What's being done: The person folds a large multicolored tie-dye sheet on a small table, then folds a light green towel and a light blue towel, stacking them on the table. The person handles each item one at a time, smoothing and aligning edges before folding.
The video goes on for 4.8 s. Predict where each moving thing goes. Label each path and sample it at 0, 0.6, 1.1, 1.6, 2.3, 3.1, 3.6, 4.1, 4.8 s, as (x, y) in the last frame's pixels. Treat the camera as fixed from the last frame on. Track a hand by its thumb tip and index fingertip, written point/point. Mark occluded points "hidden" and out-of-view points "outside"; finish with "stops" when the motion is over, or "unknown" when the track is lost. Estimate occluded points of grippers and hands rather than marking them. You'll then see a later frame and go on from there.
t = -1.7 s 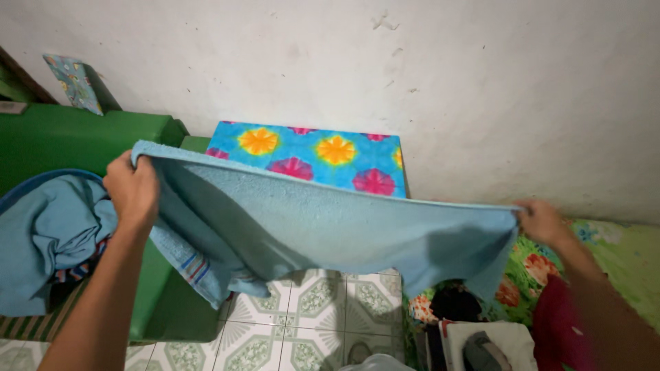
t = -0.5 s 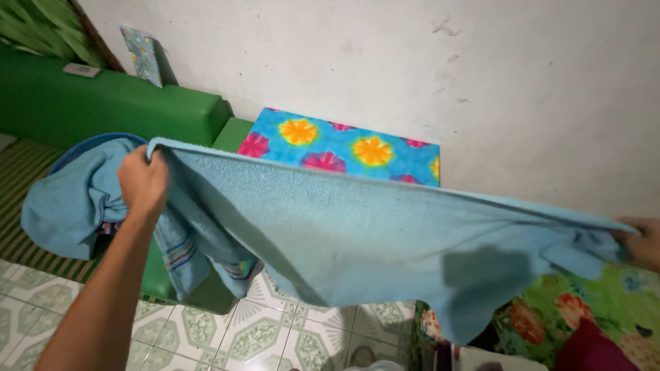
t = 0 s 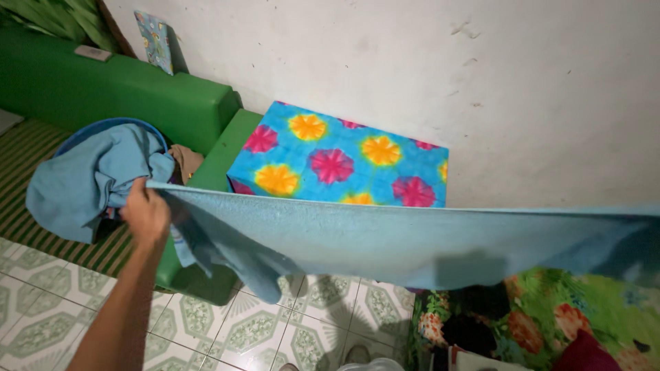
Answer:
light blue towel with striped border: (392, 245) (311, 213) (374, 282) (359, 263) (327, 267) (325, 282) (328, 267) (313, 279) (322, 273)
left hand: (150, 187)/(152, 179) (366, 247)/(358, 242) (359, 273)/(361, 273) (331, 230)/(337, 255) (308, 207)/(318, 198) (319, 231)/(323, 228) (321, 230)/(324, 222) (328, 231)/(306, 212) (330, 218)/(313, 217)
right hand: (635, 224)/(634, 214) (384, 196)/(362, 190) (371, 213)/(363, 210) (367, 223)/(361, 220) (350, 236)/(343, 221) (367, 221)/(370, 221) (350, 207)/(353, 200) (326, 212)/(320, 206) (328, 198)/(328, 181)

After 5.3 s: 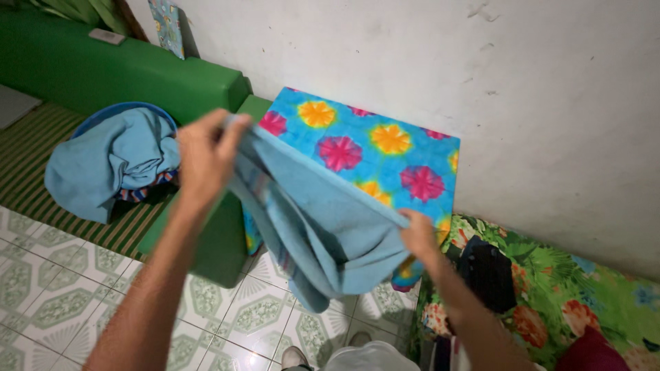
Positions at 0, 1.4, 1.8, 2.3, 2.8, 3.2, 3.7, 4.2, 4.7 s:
light blue towel with striped border: (320, 222) (335, 224) (343, 222) (346, 211) (352, 173) (345, 143) (351, 168) (356, 180) (358, 178)
left hand: (244, 121)/(230, 137) (186, 104)/(193, 112) (205, 117)/(199, 116) (217, 120)/(217, 130) (222, 64)/(214, 59) (289, 53)/(269, 35) (270, 173)/(262, 159) (260, 193)/(252, 195) (269, 197)/(265, 199)
right hand: (401, 225)/(397, 214) (547, 223)/(557, 224) (603, 209)/(598, 204) (589, 225)/(585, 223) (637, 148)/(620, 172) (473, 111)/(497, 104) (413, 224)/(425, 211) (431, 258)/(449, 265) (424, 265)/(430, 267)

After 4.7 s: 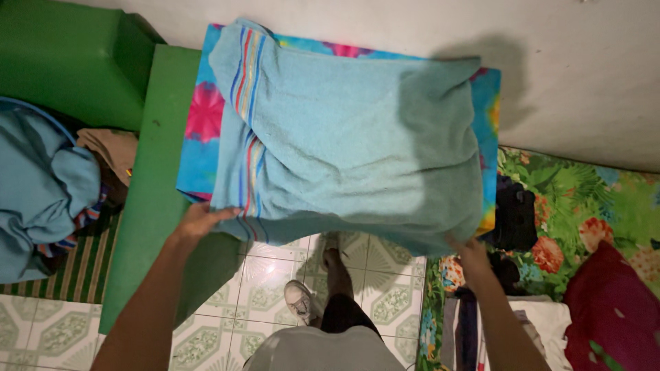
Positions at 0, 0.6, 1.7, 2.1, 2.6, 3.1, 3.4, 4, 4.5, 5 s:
light blue towel with striped border: (349, 144) (347, 154) (352, 165) (358, 180) (387, 189) (383, 182) (376, 193) (377, 190) (378, 199) (378, 208)
left hand: (234, 212)/(230, 206) (230, 202)/(231, 200) (466, 274)/(474, 244) (466, 269)/(454, 251) (482, 252)/(483, 249) (373, 239)/(377, 210) (440, 258)/(434, 219) (453, 253)/(449, 242) (402, 268)/(400, 254) (420, 273)/(409, 264)
right hand: (450, 240)/(454, 233) (453, 265)/(446, 265) (484, 246)/(481, 231) (486, 257)/(487, 235) (499, 252)/(522, 262) (561, 238)/(579, 242) (549, 240)/(574, 234) (551, 247)/(566, 233) (527, 281)/(515, 264) (556, 289)/(566, 274)

